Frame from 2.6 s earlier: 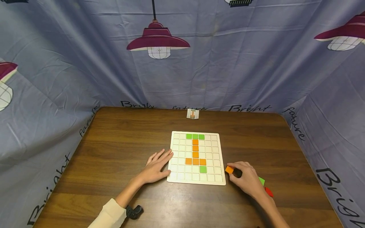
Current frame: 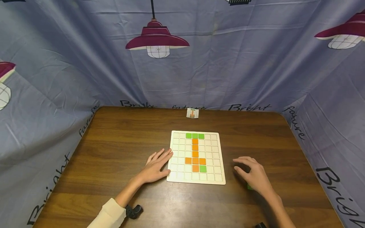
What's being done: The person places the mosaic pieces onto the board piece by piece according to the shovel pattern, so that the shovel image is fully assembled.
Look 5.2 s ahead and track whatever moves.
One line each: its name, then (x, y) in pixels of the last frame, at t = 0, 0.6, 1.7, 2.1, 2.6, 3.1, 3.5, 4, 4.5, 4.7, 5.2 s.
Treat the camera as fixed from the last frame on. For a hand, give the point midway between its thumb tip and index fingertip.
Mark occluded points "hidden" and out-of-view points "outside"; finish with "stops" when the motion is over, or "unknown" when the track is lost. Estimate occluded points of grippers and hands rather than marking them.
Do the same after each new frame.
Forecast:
green square tile: (260, 181) (260, 181) (260, 178) (260, 178) (259, 177) (247, 170) (223, 165) (197, 166) (189, 167) stops
right hand: (238, 166) (261, 172) (263, 177) (263, 179) (262, 178) (250, 171) (226, 166) (200, 167) (192, 168) stops

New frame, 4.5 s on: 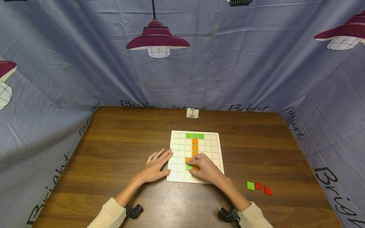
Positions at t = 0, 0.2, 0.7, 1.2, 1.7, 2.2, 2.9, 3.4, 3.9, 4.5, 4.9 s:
green square tile: (251, 186) (251, 186) (251, 186) (251, 186) (251, 186) (251, 186) (251, 184) (250, 184) (233, 176) (206, 175) (198, 175)
right hand: (192, 168) (191, 169) (190, 169) (200, 165) (227, 171) (253, 181) (254, 186) (252, 185) (236, 178) (208, 176) (200, 176)

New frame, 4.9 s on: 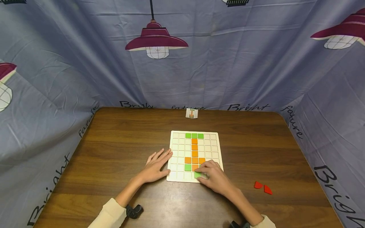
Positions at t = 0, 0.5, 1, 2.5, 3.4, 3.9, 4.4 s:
red quarter-circle tile: (258, 185) (258, 185) (258, 185) (259, 185) (255, 182) (236, 171) (219, 169)
right hand: (200, 176) (198, 177) (199, 176) (264, 188) (259, 185) (240, 174) (221, 172)

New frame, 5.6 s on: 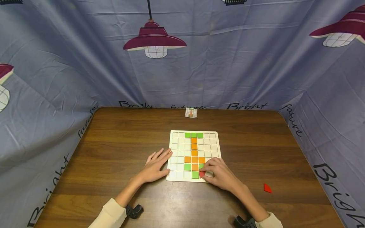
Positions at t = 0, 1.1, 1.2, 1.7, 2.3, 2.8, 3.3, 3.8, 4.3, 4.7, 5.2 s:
right hand: (205, 175) (203, 176) (203, 176) (202, 176) (203, 177) (202, 177) (204, 176) (230, 173) (268, 186) (270, 189) (263, 185)

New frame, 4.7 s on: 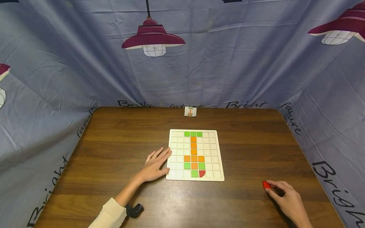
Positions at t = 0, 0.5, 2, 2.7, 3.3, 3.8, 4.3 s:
red quarter-circle tile: (266, 185) (260, 182) (250, 177) (216, 167) (191, 171) (188, 173) (188, 173)
right hand: (270, 187) (263, 184) (254, 177) (219, 169) (193, 172) (190, 174) (190, 175)

